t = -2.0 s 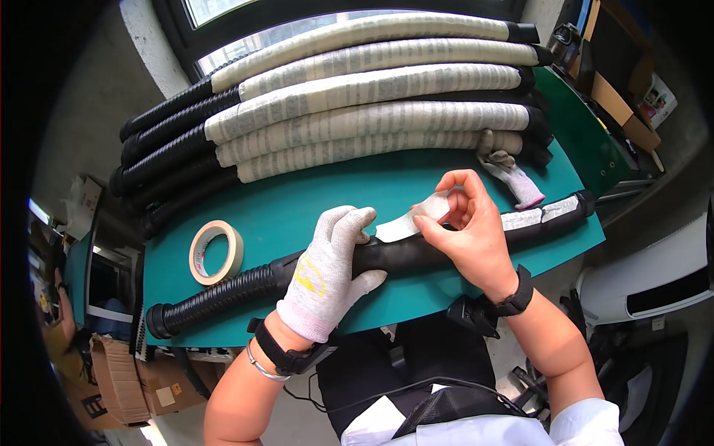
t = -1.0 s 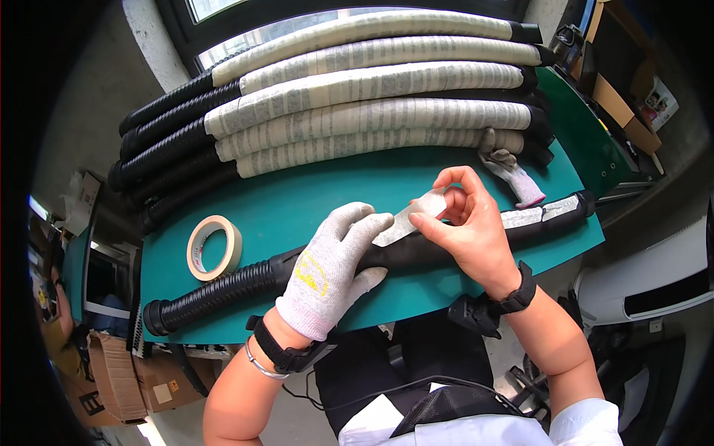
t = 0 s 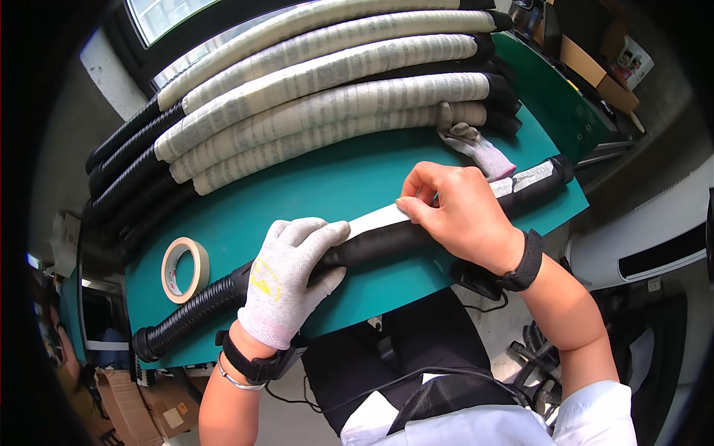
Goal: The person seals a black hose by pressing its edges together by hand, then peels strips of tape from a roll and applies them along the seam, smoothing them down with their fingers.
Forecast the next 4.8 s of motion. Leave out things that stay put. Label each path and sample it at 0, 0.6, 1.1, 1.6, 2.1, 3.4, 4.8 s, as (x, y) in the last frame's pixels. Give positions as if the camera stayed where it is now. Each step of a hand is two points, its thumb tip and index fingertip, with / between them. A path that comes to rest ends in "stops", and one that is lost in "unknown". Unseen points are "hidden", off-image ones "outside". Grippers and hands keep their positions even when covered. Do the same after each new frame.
black corrugated hose with foam sleeve: (350, 249) (354, 247) (360, 243) (359, 242) (353, 236) (343, 245) (341, 268)
strip of masking tape: (377, 220) (380, 222) (375, 224) (374, 216) (359, 211) (370, 220) (363, 242)
left hand: (331, 274)/(344, 230) (331, 274)/(346, 232) (329, 276)/(343, 227) (352, 268)/(358, 213) (353, 257)/(353, 205) (346, 264)/(351, 219) (296, 306)/(272, 254)
right hand: (404, 203)/(412, 201) (435, 181)/(421, 118) (414, 249)/(400, 213) (412, 242)/(399, 209) (386, 211)/(383, 197) (396, 248)/(378, 222) (386, 316)/(383, 240)

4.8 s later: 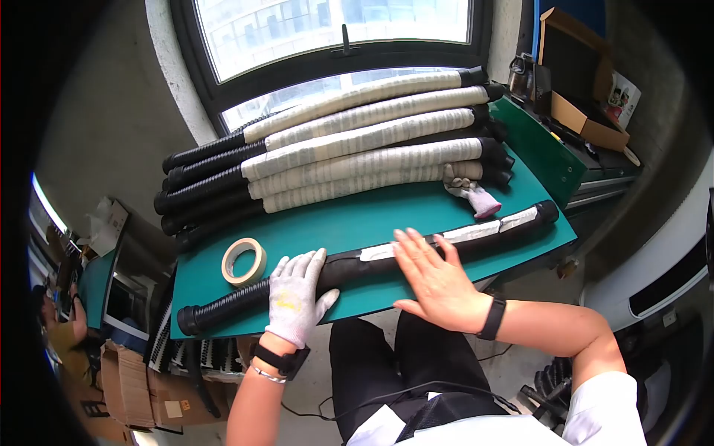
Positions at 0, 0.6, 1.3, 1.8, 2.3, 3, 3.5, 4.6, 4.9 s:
black corrugated hose with foam sleeve: (368, 265) (368, 262) (367, 260) (367, 258) (373, 264) (400, 254) (393, 256) (382, 260) (373, 260)
strip of masking tape: (385, 251) (395, 244) (391, 245) (394, 243) (443, 247) stops
left hand: (331, 295)/(322, 251) (327, 286)/(323, 249) (328, 286)/(322, 252) (331, 287)/(323, 252) (332, 300)/(323, 261) (302, 309)/(285, 280) (290, 306)/(277, 276) (355, 265)/(352, 252) (353, 269)/(351, 247)
right hand: (397, 304)/(398, 245) (362, 314)/(364, 253) (422, 289)/(436, 236) (344, 307)/(358, 248) (419, 304)/(421, 254) (503, 244)/(495, 210) (370, 266)/(373, 249) (381, 264)/(371, 252) (385, 267)/(367, 247)

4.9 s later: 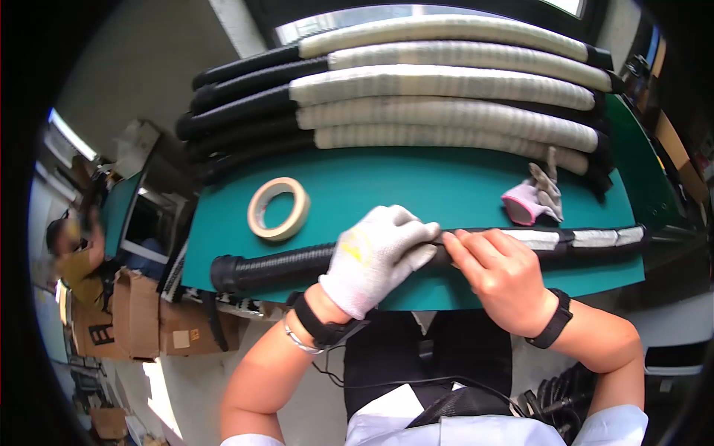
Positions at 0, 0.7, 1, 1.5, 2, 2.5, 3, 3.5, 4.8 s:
black corrugated hose with foam sleeve: (452, 248) (458, 248) (455, 258) (466, 253) stops
roll of masking tape: (278, 209) (278, 196) (328, 269) (398, 346) (392, 370) (399, 370) (401, 371) (401, 369) (410, 381)
left hand: (426, 256)/(430, 227) (275, 221)/(271, 209) (323, 312)/(318, 258) (411, 397)/(399, 339) (418, 402)/(398, 359) (423, 402)/(406, 359) (424, 399)/(410, 359) (422, 396)/(406, 355) (431, 407)/(418, 366)
right hand: (468, 265)/(454, 235) (466, 270)/(459, 243) (461, 279)/(460, 248) (454, 371)/(460, 340) (414, 407)/(412, 403) (416, 402)/(418, 396) (418, 401)/(420, 396) (416, 399)/(423, 389) (426, 408)/(430, 393)

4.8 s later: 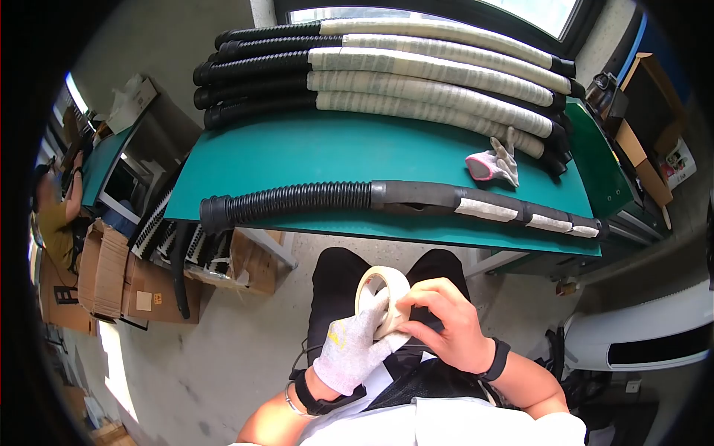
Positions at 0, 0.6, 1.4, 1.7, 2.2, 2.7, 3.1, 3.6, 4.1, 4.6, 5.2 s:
black corrugated hose with foam sleeve: (432, 197) (432, 197) (432, 197) (432, 197) (432, 197) (432, 197) (437, 199) (423, 192) (414, 192) stops
roll of masking tape: (383, 301) (386, 315) (376, 321) (348, 312) (326, 305) (221, 141) (232, 163) stops
strip of masking tape: hidden hidden (417, 308) (403, 321) (395, 323) (535, 153) (429, 112) (408, 102) (395, 104) (403, 100) (410, 104)
left hand: (403, 337)/(390, 290) (395, 352)/(391, 328) (371, 344)/(381, 308) (358, 333)/(352, 320) (341, 322)/(335, 315) (227, 147)/(225, 144) (297, 157)/(291, 128) (400, 186)/(395, 169) (402, 180)/(404, 158) stops
right hand: (400, 326)/(405, 302) (417, 305)/(421, 300) (426, 307)/(432, 301) (433, 319)/(438, 314) (429, 329)/(436, 325) (508, 243)/(554, 180) (423, 219)/(451, 136) (420, 184)/(434, 115) (423, 176)/(424, 110) (429, 178)/(433, 114) (443, 174)/(433, 115)

